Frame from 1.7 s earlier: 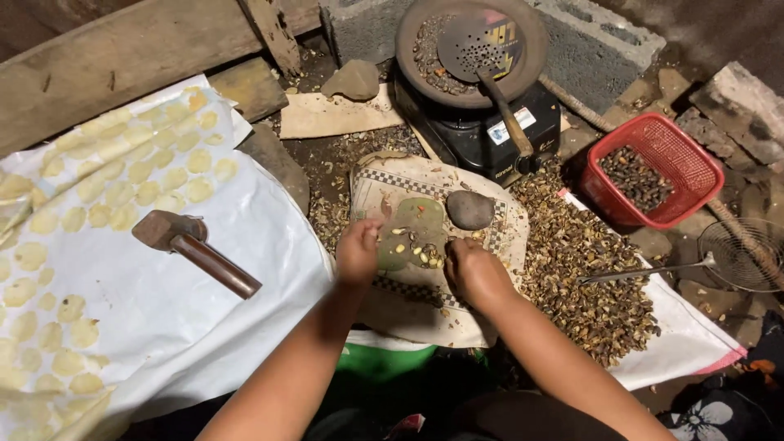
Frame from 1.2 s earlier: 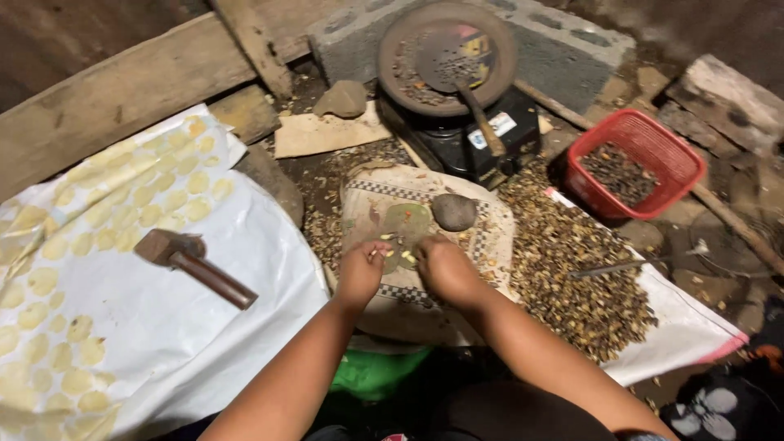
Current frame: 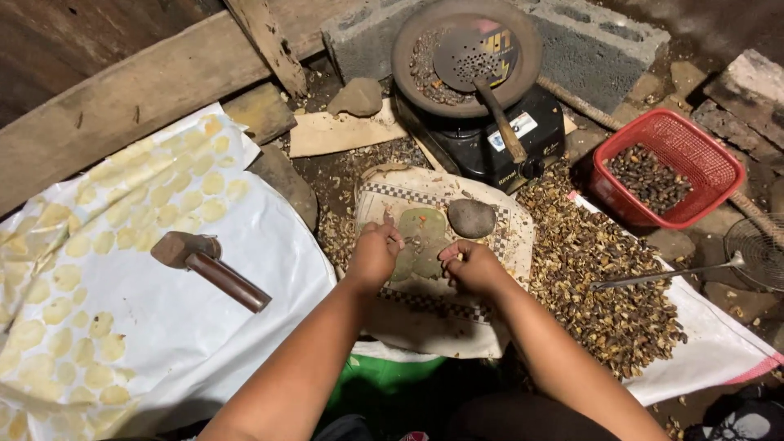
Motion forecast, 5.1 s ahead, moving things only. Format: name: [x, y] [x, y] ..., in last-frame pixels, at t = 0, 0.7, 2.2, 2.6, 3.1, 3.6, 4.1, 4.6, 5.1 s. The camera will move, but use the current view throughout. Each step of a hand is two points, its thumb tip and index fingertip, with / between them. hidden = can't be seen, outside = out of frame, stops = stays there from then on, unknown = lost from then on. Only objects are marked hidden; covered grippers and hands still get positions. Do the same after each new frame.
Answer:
square-headed metal hammer: [205, 265] [205, 265] [205, 265] [205, 265] [271, 253] [272, 207] [267, 207] [256, 214] [247, 223]
handful of pale yellow kernels: hidden [420, 268] [383, 250] outside hidden hidden hidden hidden hidden
left hand: [402, 245]/[399, 244] [411, 244]/[424, 256] [398, 222]/[411, 214] outside [231, 220]/[234, 211] [251, 219]/[251, 211] [236, 227]/[233, 228] [234, 224]/[230, 219] [233, 231]/[226, 225]
right hand: [450, 266]/[442, 262] [445, 258]/[429, 250] [477, 238]/[474, 232] [289, 283]/[299, 278] [281, 259]/[299, 248] [280, 215]/[300, 215] [274, 215]/[303, 198] [268, 221]/[294, 204] [260, 233]/[288, 219]

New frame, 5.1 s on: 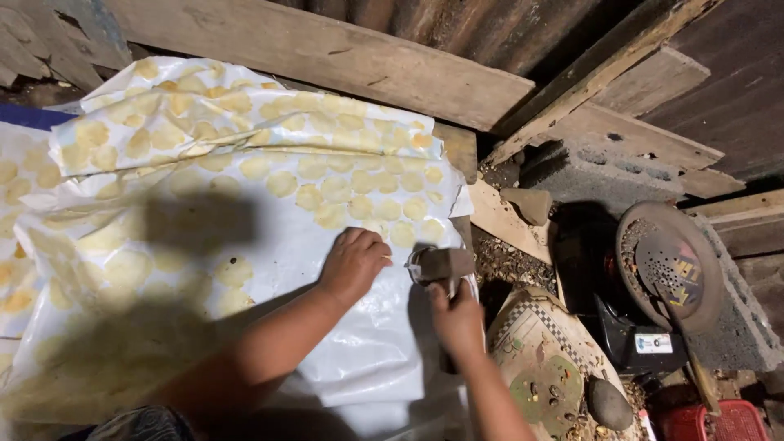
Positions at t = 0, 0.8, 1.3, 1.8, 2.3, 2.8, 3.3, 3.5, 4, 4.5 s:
square-headed metal hammer: [446, 284] [462, 261] [419, 275] [428, 275] [419, 266] [403, 275] [503, 255] [398, 276] [398, 264] [381, 258]
left hand: [389, 263]/[388, 254] [375, 254]/[383, 244] [359, 248]/[367, 243] [358, 251]/[357, 245] [360, 257]/[359, 257] [348, 256]/[349, 248] [352, 260]/[356, 249] [341, 243]/[334, 242] [324, 251]/[331, 247] [328, 256]/[328, 238]
right hand: [430, 291]/[451, 290] [449, 262]/[461, 273] [407, 286]/[427, 278] [412, 277]/[426, 285] [405, 273]/[421, 274] [388, 280]/[411, 279] [469, 262]/[454, 271] [382, 285]/[408, 278] [384, 273]/[406, 270] [370, 264]/[383, 271]

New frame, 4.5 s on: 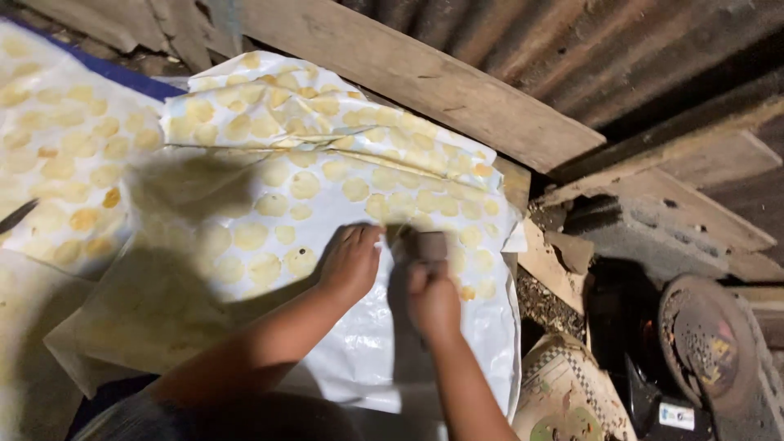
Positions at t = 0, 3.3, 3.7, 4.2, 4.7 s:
square-headed metal hammer: [429, 263] [496, 294] stops
perforated ladle with wooden handle: [703, 377] [727, 366] outside [726, 357] outside
left hand: [379, 252]/[382, 235] [403, 376]/[416, 372] [413, 388]/[420, 380] [417, 396]/[409, 374] [415, 420]/[416, 412]
right hand: [418, 267]/[427, 276] [695, 397]/[685, 387] [745, 423]/[747, 404] [682, 385]/[680, 374] [751, 432]/[748, 417]

